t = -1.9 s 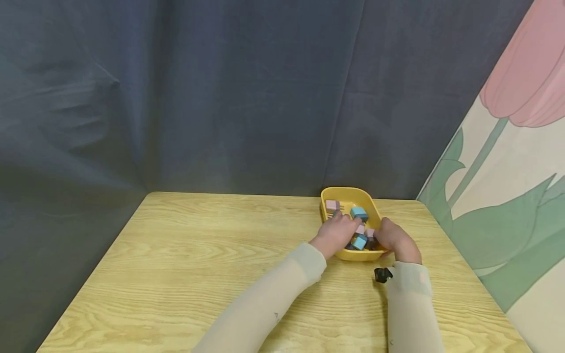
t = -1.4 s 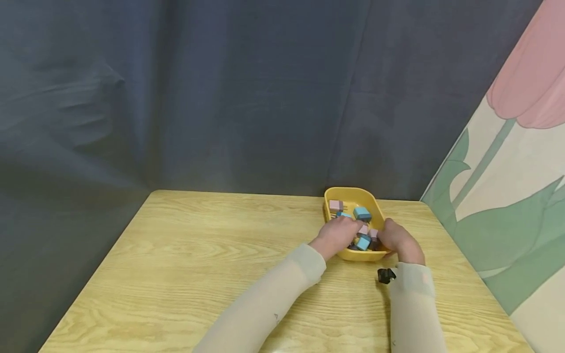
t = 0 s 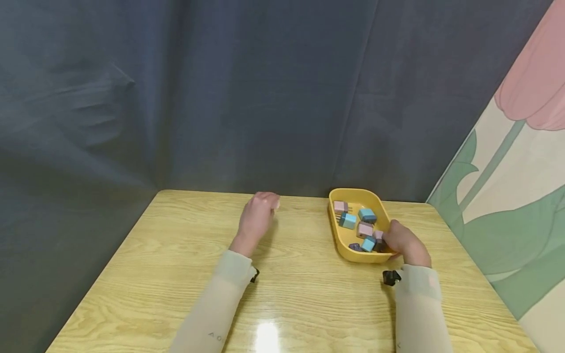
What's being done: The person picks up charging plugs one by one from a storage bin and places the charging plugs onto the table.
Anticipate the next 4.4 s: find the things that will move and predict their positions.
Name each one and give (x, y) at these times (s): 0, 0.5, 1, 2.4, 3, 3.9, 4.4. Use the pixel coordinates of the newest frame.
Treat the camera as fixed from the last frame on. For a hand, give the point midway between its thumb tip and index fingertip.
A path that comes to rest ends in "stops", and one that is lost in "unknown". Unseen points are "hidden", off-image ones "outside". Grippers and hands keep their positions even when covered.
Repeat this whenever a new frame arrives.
pink charging plug: (276, 204) (245, 211) (242, 214) (242, 222) stops
left hand: (277, 206) (239, 212) (245, 212) (250, 221) stops

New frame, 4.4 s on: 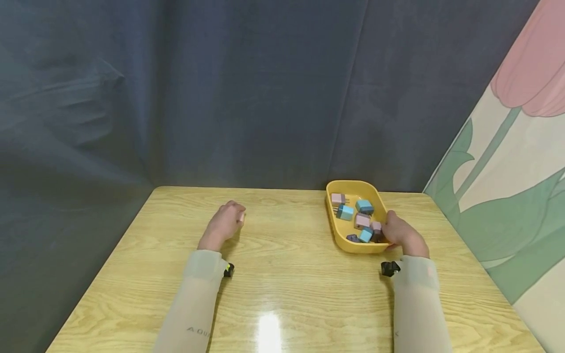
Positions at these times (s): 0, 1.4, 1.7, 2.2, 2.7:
left hand: (250, 214) (250, 215) (253, 213) (264, 208) (321, 204)

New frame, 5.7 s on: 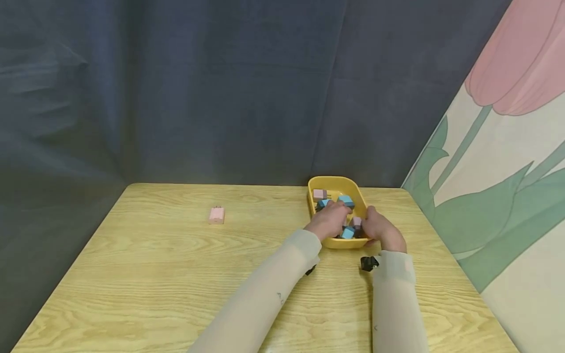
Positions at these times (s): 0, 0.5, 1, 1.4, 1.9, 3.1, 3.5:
lilac and gray charging plug: hidden hidden hidden hidden hidden (347, 215) (338, 207)
left hand: (353, 219) (352, 223) (353, 221) (352, 221) (349, 225) (356, 214) (348, 205)

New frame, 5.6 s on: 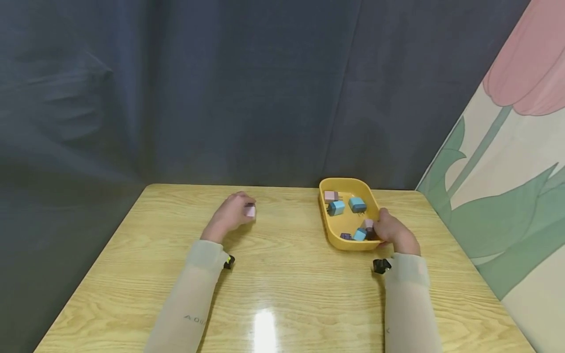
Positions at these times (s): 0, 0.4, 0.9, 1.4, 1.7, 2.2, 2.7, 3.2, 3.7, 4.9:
left hand: (262, 210) (263, 212) (263, 213) (263, 213) (263, 213) (263, 212) (262, 212) (261, 210) (247, 202) (308, 189)

